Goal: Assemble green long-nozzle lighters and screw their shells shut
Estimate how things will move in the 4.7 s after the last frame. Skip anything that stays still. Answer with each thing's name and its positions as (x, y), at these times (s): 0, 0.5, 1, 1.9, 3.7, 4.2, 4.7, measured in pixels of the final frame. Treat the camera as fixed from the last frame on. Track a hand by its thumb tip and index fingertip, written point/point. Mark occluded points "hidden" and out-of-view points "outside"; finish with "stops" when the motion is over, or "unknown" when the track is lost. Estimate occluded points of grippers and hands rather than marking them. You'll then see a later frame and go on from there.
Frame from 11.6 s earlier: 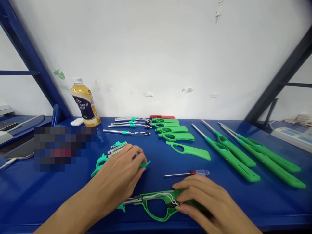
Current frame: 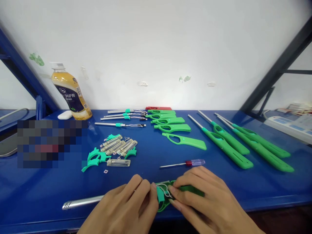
green lighter body with long metal nozzle: (160, 196) (151, 197) stops
clear gas cartridge: (118, 162) (118, 163) (118, 164) (165, 182) (161, 193) (161, 200) (160, 201)
right hand: (174, 197)/(173, 201) (186, 179)/(178, 178) (174, 189)/(175, 153) (165, 181)/(159, 175) (169, 192)/(156, 181) (178, 187)/(157, 183) (175, 190)/(158, 183)

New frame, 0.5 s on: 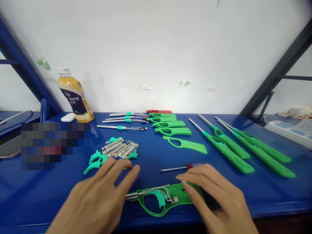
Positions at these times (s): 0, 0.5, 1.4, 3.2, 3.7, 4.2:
clear gas cartridge: (120, 166) (120, 166) (166, 185) (163, 196) (162, 203) (162, 204)
left hand: (114, 182)/(136, 170) (109, 161)/(113, 159) (119, 178)/(127, 163) (150, 190)/(152, 198) unknown
right hand: (187, 183)/(179, 182) (175, 193)/(177, 157) (166, 184)/(160, 178) (170, 195)/(158, 184) (179, 191)/(158, 187) (177, 194)/(160, 186)

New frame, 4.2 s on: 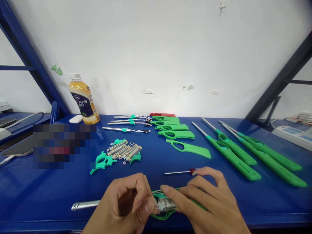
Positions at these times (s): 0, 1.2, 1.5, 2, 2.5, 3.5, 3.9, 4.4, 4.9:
green lighter body with long metal nozzle: (157, 200) (163, 203) (164, 203) (164, 203) (164, 203) (165, 203) (165, 203) (163, 199) (161, 199)
clear gas cartridge: (167, 205) (192, 195) (193, 195) (191, 196) (190, 198) (188, 209) (189, 207) (200, 189) (185, 190)
left hand: (163, 194)/(134, 213) (159, 203)/(163, 196) (153, 199)/(163, 194) (152, 200)/(163, 199) (154, 199)/(163, 199) (157, 200)/(163, 199) (158, 194)/(164, 185) (155, 186)/(167, 186) (158, 187)/(167, 189)
right hand: (181, 196)/(164, 189) (185, 187)/(178, 195) (185, 187)/(178, 198) (185, 186)/(179, 197) (184, 185)/(184, 202) (188, 189)/(184, 207) (186, 190)/(188, 210) (185, 191)/(189, 192) (180, 184)/(186, 203)

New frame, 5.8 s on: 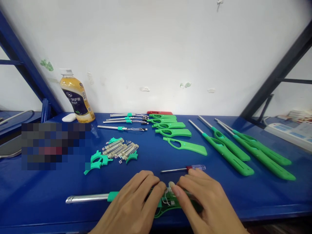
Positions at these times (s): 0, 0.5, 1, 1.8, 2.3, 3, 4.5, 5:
green lighter body with long metal nozzle: (157, 200) (157, 200) (157, 201) (155, 193) (155, 192) (156, 191) hidden hidden
teal plastic trigger: (159, 203) (159, 204) (159, 204) (156, 197) (155, 195) hidden hidden hidden
clear gas cartridge: (178, 190) (177, 189) (176, 190) (173, 185) (174, 186) (173, 186) hidden hidden
left hand: (153, 198)/(170, 190) (155, 194)/(169, 188) (155, 198)/(167, 191) (157, 199)/(159, 185) (154, 197)/(160, 185) (153, 199)/(163, 191) unknown
right hand: (175, 182)/(186, 207) (176, 183)/(185, 208) (174, 184)/(175, 201) (177, 178)/(170, 183) (175, 182)/(165, 179) (173, 183)/(170, 194) (197, 153)/(187, 145) (202, 152)/(195, 143)

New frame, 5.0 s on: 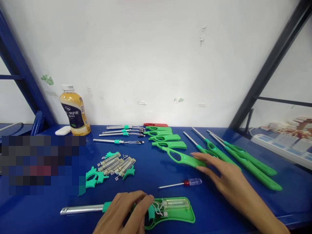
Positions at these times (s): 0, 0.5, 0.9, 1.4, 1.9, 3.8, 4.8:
teal plastic trigger: hidden (150, 212) (150, 212) (150, 212) (149, 212) (154, 217) (152, 221)
green half-shell cover: (186, 159) (168, 209) (165, 210) (165, 211) (164, 211) (168, 218) (167, 219)
right hand: (198, 165)/(191, 156) (187, 211)/(176, 199) (181, 217)/(171, 203) (180, 220)/(167, 207) (179, 218)/(165, 205) outside/(162, 209) outside/(159, 203)

